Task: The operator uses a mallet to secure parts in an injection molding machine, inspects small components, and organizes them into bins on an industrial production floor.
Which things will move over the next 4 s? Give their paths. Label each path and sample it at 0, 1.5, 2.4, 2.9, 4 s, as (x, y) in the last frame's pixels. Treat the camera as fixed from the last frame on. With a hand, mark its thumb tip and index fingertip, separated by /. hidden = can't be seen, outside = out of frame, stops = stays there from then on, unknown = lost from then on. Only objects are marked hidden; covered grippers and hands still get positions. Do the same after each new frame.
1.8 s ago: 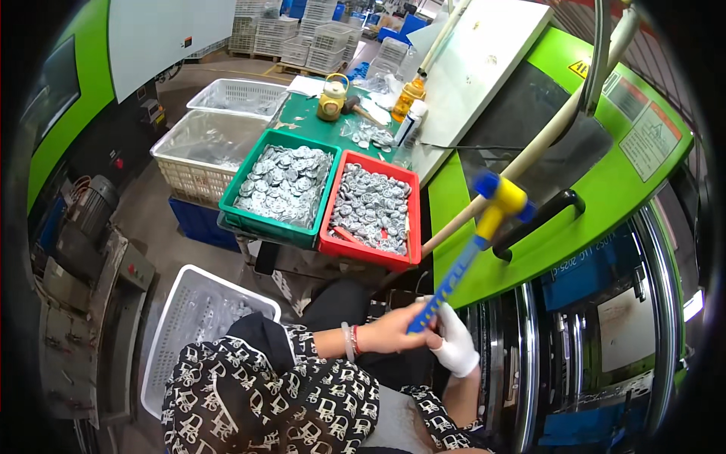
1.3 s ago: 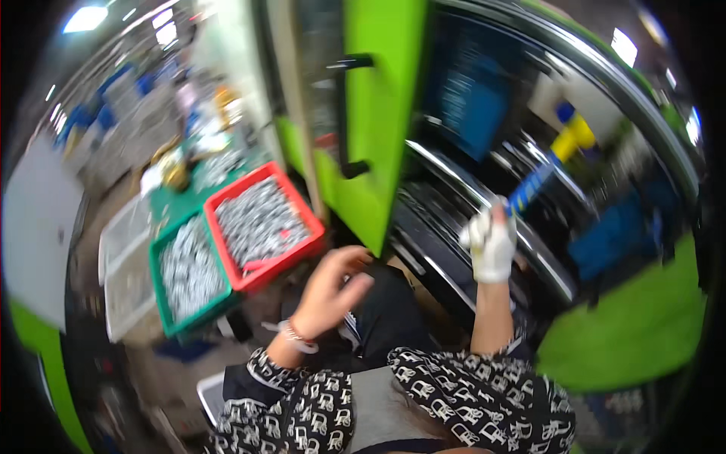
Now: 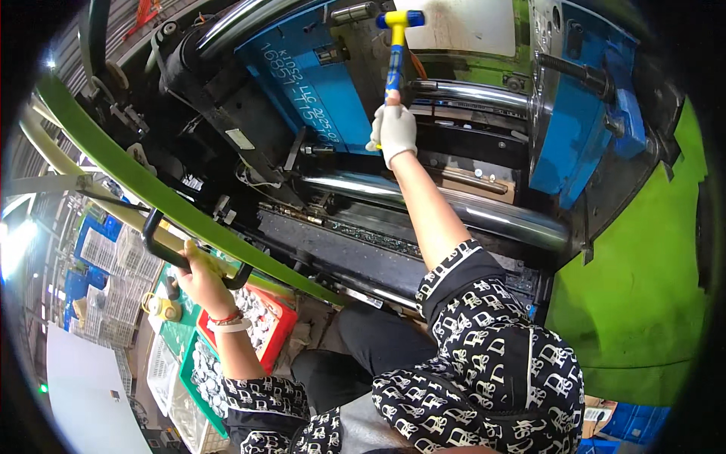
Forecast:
blue and yellow mallet: (395, 70) (414, 62) (394, 102) (398, 102) (407, 78)
right hand: (396, 92)/(379, 116) (414, 78)/(397, 97) (388, 116)/(373, 138) (394, 116)/(377, 135) (403, 92)/(386, 107)

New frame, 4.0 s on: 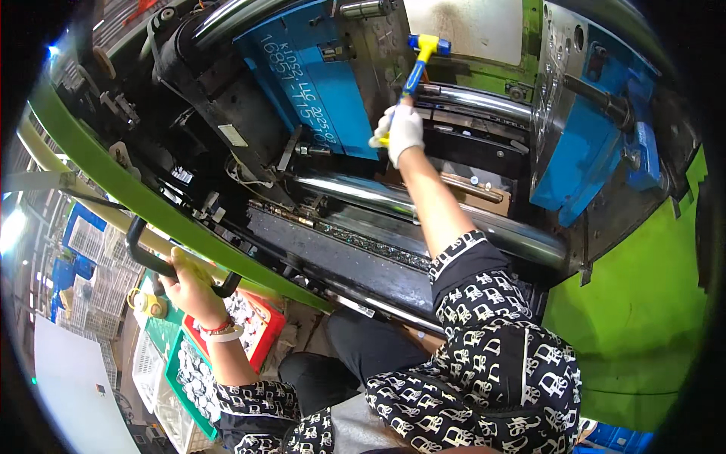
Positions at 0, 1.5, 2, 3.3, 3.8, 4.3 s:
blue and yellow mallet: (413, 82) (446, 102) (437, 98) (409, 113) (350, 375) (270, 429)
green sliding machine door with window: (147, 216) (147, 216) (147, 216) (153, 218) (156, 232) (238, 276)
left hand: (174, 251)/(183, 260) (176, 255)/(183, 259) (174, 253)/(181, 262) (178, 248)/(187, 257) (196, 231)/(199, 230) (382, 363)/(356, 332)
right hand: (408, 95)/(388, 110) (433, 111)/(409, 119) (426, 105)/(407, 115) (413, 121)/(393, 136) (336, 365)/(333, 358) outside

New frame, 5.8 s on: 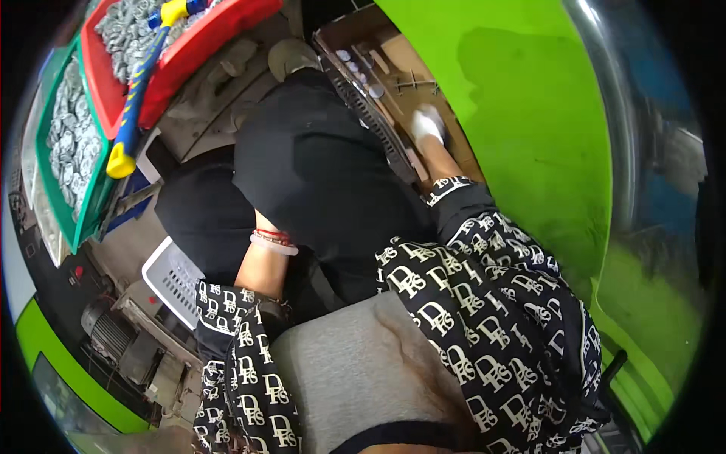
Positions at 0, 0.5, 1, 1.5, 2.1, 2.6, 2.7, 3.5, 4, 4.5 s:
branched gray plastic runner: (415, 85) (415, 85) (408, 88) (424, 103) (426, 121) (428, 149) (461, 171) hidden hidden hidden
left hand: (268, 173)/(284, 159) (292, 189)/(308, 177) (288, 173)/(299, 165) (300, 188)/(308, 172) (307, 192)/(310, 175) (282, 175)/(298, 170) (275, 159)/(284, 154) (267, 148)/(285, 133) (292, 191)/(309, 175) (294, 190)/(315, 176)
right hand: (414, 112)/(416, 111) (399, 89)/(409, 81) (409, 109)/(422, 90) (423, 114)/(434, 108) (439, 124)/(447, 123) (415, 141)/(414, 133) (420, 146)/(420, 142) (455, 235)/(452, 234) (385, 87)/(391, 84) (396, 66)/(401, 69)

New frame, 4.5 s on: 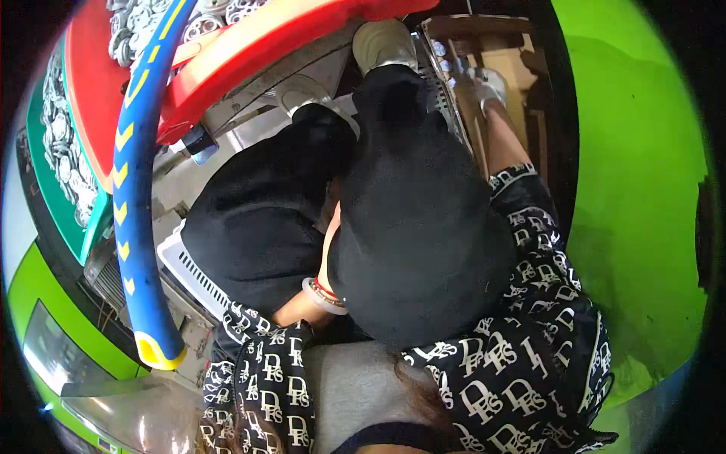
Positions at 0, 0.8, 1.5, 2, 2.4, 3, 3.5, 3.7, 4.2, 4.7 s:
gray plastic disc: hidden (361, 105) (245, 234) (236, 293) (241, 305) (270, 296) (270, 281) (285, 288) (254, 290) (300, 259)
gray plastic disc: hidden (431, 104) (297, 215) (290, 217) (280, 225) (298, 232) (293, 229) (310, 221) (299, 217) (294, 241)
left hand: (344, 207)/(371, 201) (285, 193)/(248, 164) (199, 250)/(220, 193) (278, 290)/(164, 280) (301, 264)/(192, 360) (319, 269)/(194, 316) (317, 260)/(195, 294) (333, 268)/(218, 300) (306, 260)/(196, 320) (332, 255)/(234, 267)
right hand: (470, 74)/(473, 77) (393, 146)/(420, 80) (294, 228)/(293, 205) (313, 239)/(286, 203) (319, 251)/(296, 210) (305, 262)/(292, 183) (308, 251)/(284, 199) (299, 238)/(288, 195) (327, 239)/(285, 186) (300, 272)/(279, 216)

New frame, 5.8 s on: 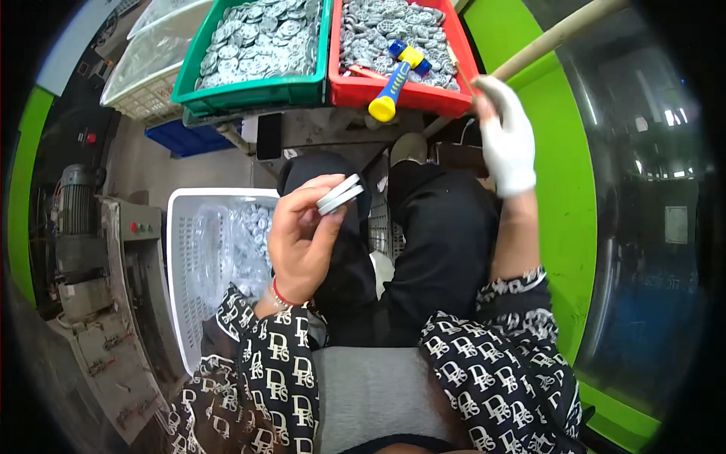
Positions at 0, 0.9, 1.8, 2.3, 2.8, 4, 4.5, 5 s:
gray plastic disc: (341, 201) (349, 193) (356, 215) (374, 198) (341, 194) (307, 185) (309, 188) (312, 191)
gray plastic disc: (338, 190) (347, 176) (354, 196) (393, 191) (407, 188) (335, 166) (339, 168) (343, 171)
cloth-wrapped stick: (461, 70) (419, 192) (434, 186) (417, 158) (459, 149) (380, 213) (389, 205) (385, 216)
left hand: (339, 210)/(325, 192) (346, 200)/(334, 171) (352, 214)/(337, 191) (369, 213)/(362, 171) (333, 199)/(326, 172) (334, 189)/(306, 157) unknown
right hand: (477, 101)/(478, 83) (437, 206)/(440, 193) (442, 205)/(445, 195) (404, 199)/(392, 193) (432, 192)/(418, 189) (392, 227)/(394, 213) (401, 227)/(401, 213) (398, 237)/(400, 224)

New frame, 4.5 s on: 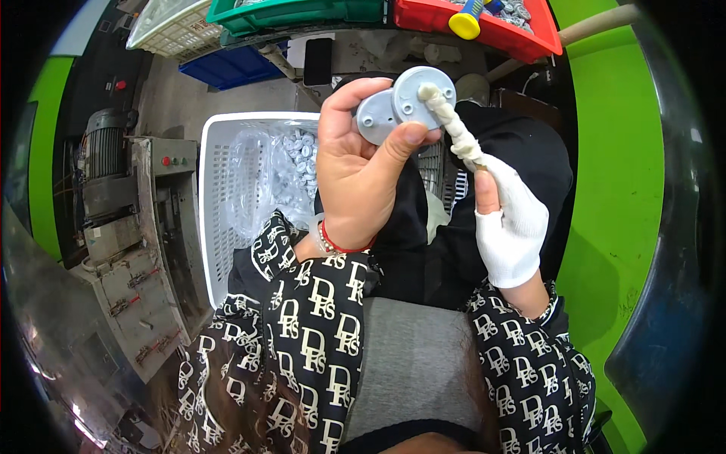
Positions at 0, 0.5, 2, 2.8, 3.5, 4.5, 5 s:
gray plastic disc: (373, 113) (376, 117) (378, 118) (410, 124) (451, 135) (487, 164) (507, 168)
gray plastic disc: (415, 93) (419, 97) (424, 94) (453, 108) (504, 134) (483, 149) (499, 154)
cloth-wrapped stick: (466, 149) (460, 160) (504, 153) (494, 137) (552, 102) (521, 119) (539, 121)
right hand: (477, 177)/(477, 160) (471, 188)/(474, 173) (507, 175)/(509, 157) (509, 167)/(513, 150) (528, 136)/(513, 143) (493, 175)/(509, 131) (516, 178)/(499, 142)

